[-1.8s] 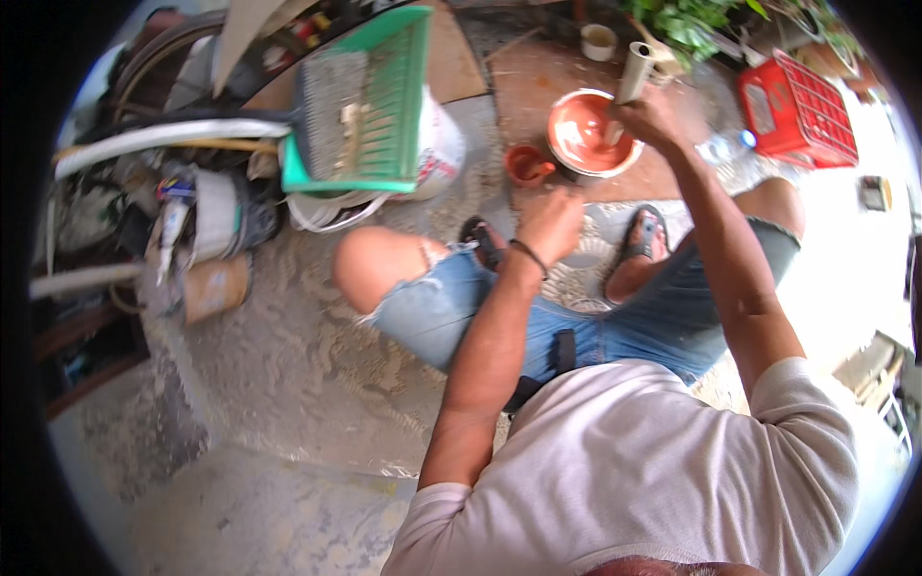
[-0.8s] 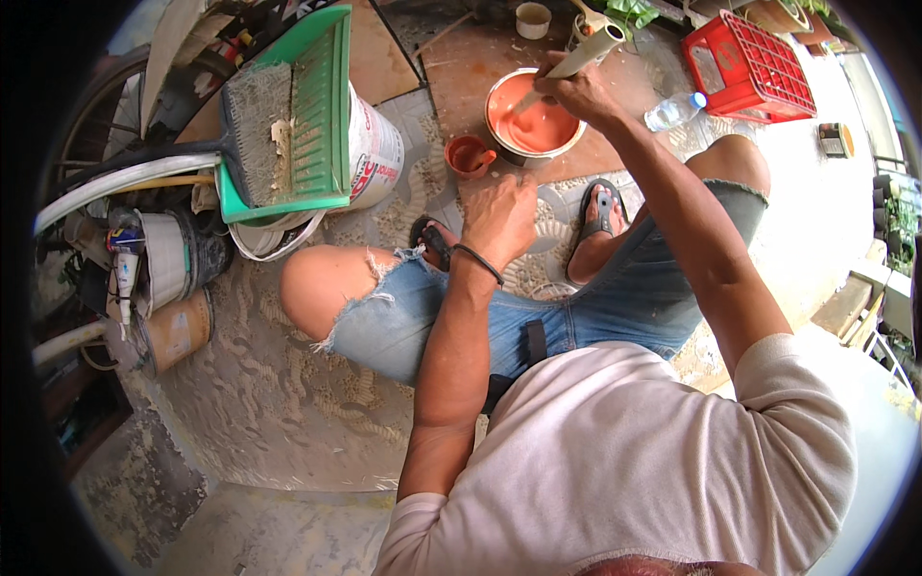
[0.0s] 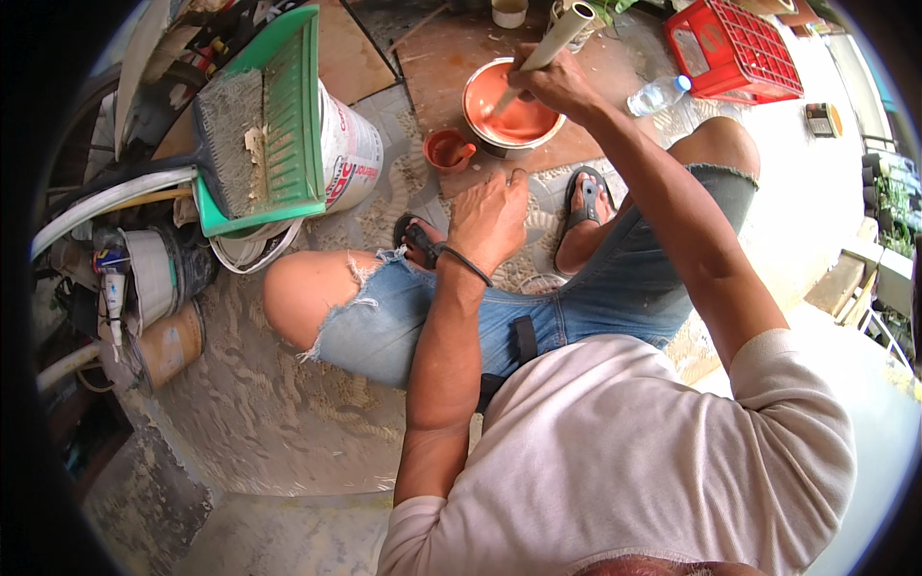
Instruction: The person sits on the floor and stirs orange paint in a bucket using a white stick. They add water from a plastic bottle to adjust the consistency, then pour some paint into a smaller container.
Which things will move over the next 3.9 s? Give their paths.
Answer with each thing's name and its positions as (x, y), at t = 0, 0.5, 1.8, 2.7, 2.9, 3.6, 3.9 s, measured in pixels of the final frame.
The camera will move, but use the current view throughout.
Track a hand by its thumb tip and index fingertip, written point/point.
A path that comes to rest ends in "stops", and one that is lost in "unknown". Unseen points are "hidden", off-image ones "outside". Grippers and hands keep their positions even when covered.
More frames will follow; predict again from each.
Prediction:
white pipe stirring stick: (540, 56) (536, 49) (565, 42) (545, 53) (555, 42) (562, 37) (594, 38)
right hand: (507, 80)/(515, 76) (509, 65)/(515, 57) (541, 61)/(545, 56) (517, 74)/(521, 73) (523, 65)/(527, 63) (532, 55)/(535, 52) (587, 19)/(589, 20)

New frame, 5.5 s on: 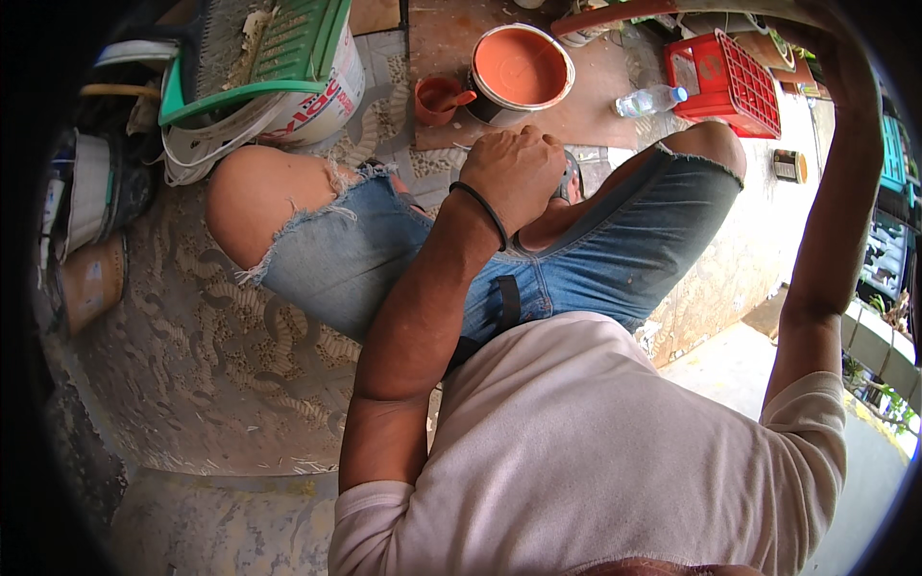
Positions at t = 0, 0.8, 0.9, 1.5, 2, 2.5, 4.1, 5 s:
white pipe stirring stick: (691, 6) (689, 5) (687, 4) (685, 4) (684, 4) (682, 5) (583, 30) (627, 34)
left hand: (532, 165)/(540, 153) (531, 167)/(540, 153) (531, 167)/(540, 153) (533, 166)/(540, 155) (531, 167)/(538, 156) (533, 169)/(539, 156) (422, 132)/(406, 118) (458, 128)/(423, 97)

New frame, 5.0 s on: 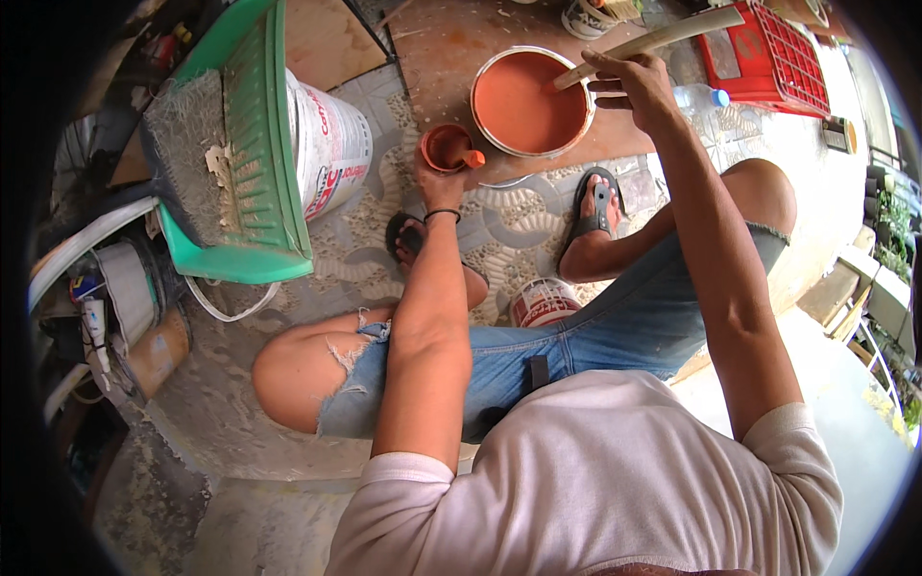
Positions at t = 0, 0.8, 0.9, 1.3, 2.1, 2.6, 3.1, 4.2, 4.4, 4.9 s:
white pipe stirring stick: (644, 45) (621, 43) stops
white stained mug: hidden outside outside outside outside outside outside outside outside (567, 131)
left hand: (478, 161)/(433, 134) (471, 156)/(424, 133) (472, 157)/(424, 133) (438, 191)/(407, 183) (507, 178)/(508, 171) (480, 154)/(489, 149) (496, 161)/(501, 158) (488, 204)/(476, 208) (485, 201)/(478, 207) (463, 164)/(521, 130)
right hand: (586, 53)/(593, 64) (588, 78)/(594, 83) (603, 82)/(599, 90) (573, 72)/(577, 63) (555, 53)/(551, 59) (570, 61)/(551, 51) (588, 60)/(590, 63) outside outside (667, 141)/(674, 147)

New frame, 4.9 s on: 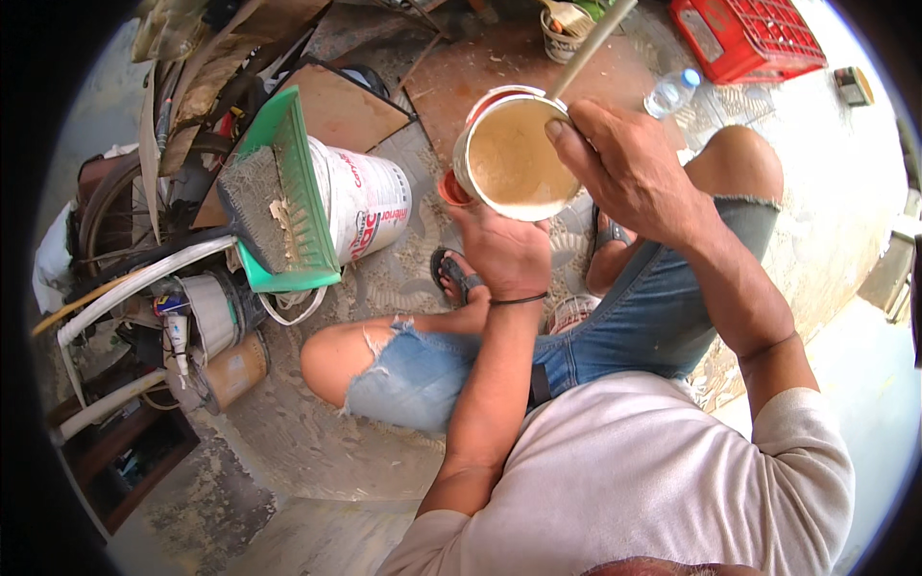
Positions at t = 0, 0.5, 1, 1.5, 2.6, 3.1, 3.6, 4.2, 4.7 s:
white stained mug: (519, 157) (577, 255) (619, 257) (586, 288) (579, 298) (578, 297) (567, 296) (522, 311) (528, 308)
left hand: (448, 201)/(498, 165) (484, 222)/(544, 183) (541, 234)/(598, 210) (548, 261)/(580, 243) (551, 265)/(578, 251) (550, 268)/(575, 251) (537, 266)/(563, 253) (502, 283)/(529, 277) (516, 300)/(530, 272)
right hand: (558, 138)/(582, 141) (641, 293)/(627, 247) (649, 313)/(655, 300) (606, 369)/(595, 311) (591, 345)/(581, 322) (586, 344)/(582, 315) (578, 343)/(576, 323) (531, 364)/(532, 337) (546, 365)/(546, 344)

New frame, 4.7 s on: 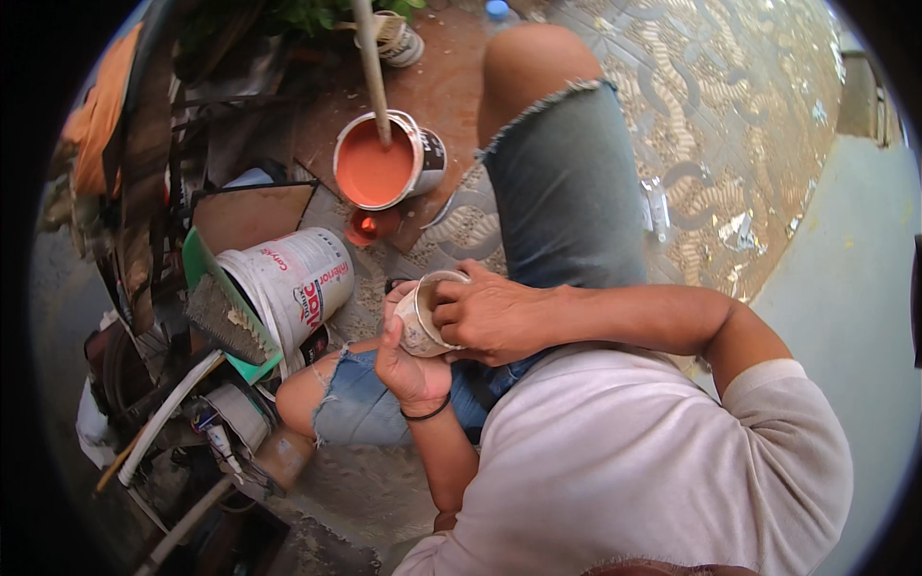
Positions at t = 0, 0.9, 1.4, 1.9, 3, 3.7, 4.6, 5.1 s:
white stained mug: (429, 312) (516, 73) (600, 56) (587, 37) (636, 66) (424, 301) (386, 313) (367, 192)
left hand: (390, 317)/(410, 282) (514, 76)/(452, 52) (460, 235)/(430, 192) (419, 238)/(409, 225) (456, 224)/(415, 186) (465, 351)/(353, 270) (423, 363)/(353, 292) (349, 331)/(332, 311)
right hand: (463, 358)/(457, 339) (581, 187)/(579, 146) (616, 64)/(607, 86) (599, 48)/(591, 69) (683, 95)/(680, 87) (493, 283)/(516, 277) (432, 302)/(455, 344) (391, 195)/(433, 193)

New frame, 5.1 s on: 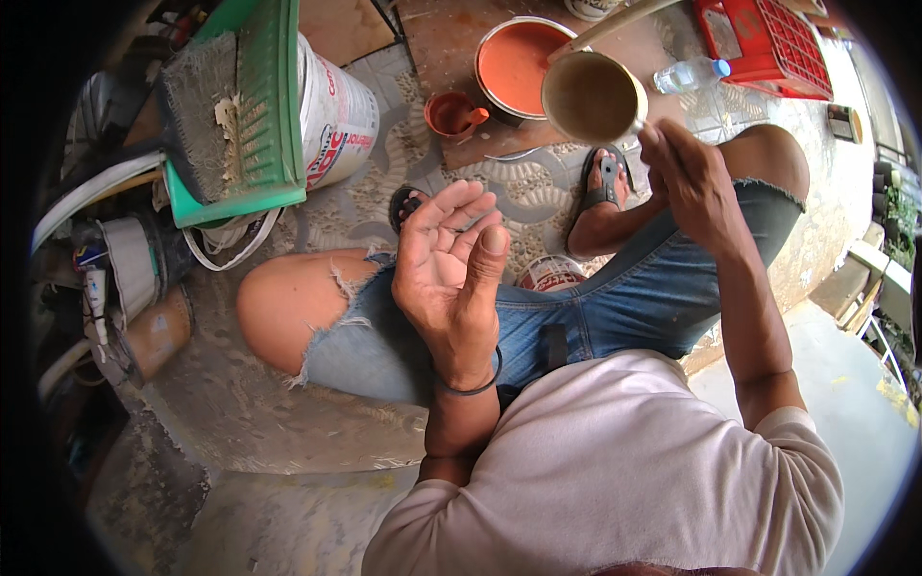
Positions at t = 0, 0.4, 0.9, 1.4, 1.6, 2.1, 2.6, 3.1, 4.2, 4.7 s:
small orange paint cup with brush: (451, 115) (451, 115) (451, 115) (454, 123) (460, 113) (469, 127) (468, 125) (463, 116) (476, 101) (472, 101)
white stained mug: (594, 98) (551, 61) (547, 67) (555, 53) (555, 68) (537, 81) (536, 89) (531, 91) (546, 61) (525, 55)
left hand: (504, 229)/(458, 184) (488, 239)/(460, 197) (468, 199)/(433, 173) (488, 133)/(429, 121) (487, 119)/(439, 104) (488, 136)/(443, 115) (487, 133)/(439, 113) (485, 125)/(437, 102) (495, 133)/(469, 75) (494, 134)/(471, 72)
right hand: (644, 131)/(653, 158) (577, 70)/(596, 78) (561, 74)/(585, 79) (579, 59)/(600, 74) (572, 76)/(594, 87) (543, 85)/(569, 97) (535, 87)/(557, 97) (542, 87)/(563, 104) (593, 63)/(609, 98) (571, 57)/(595, 69)

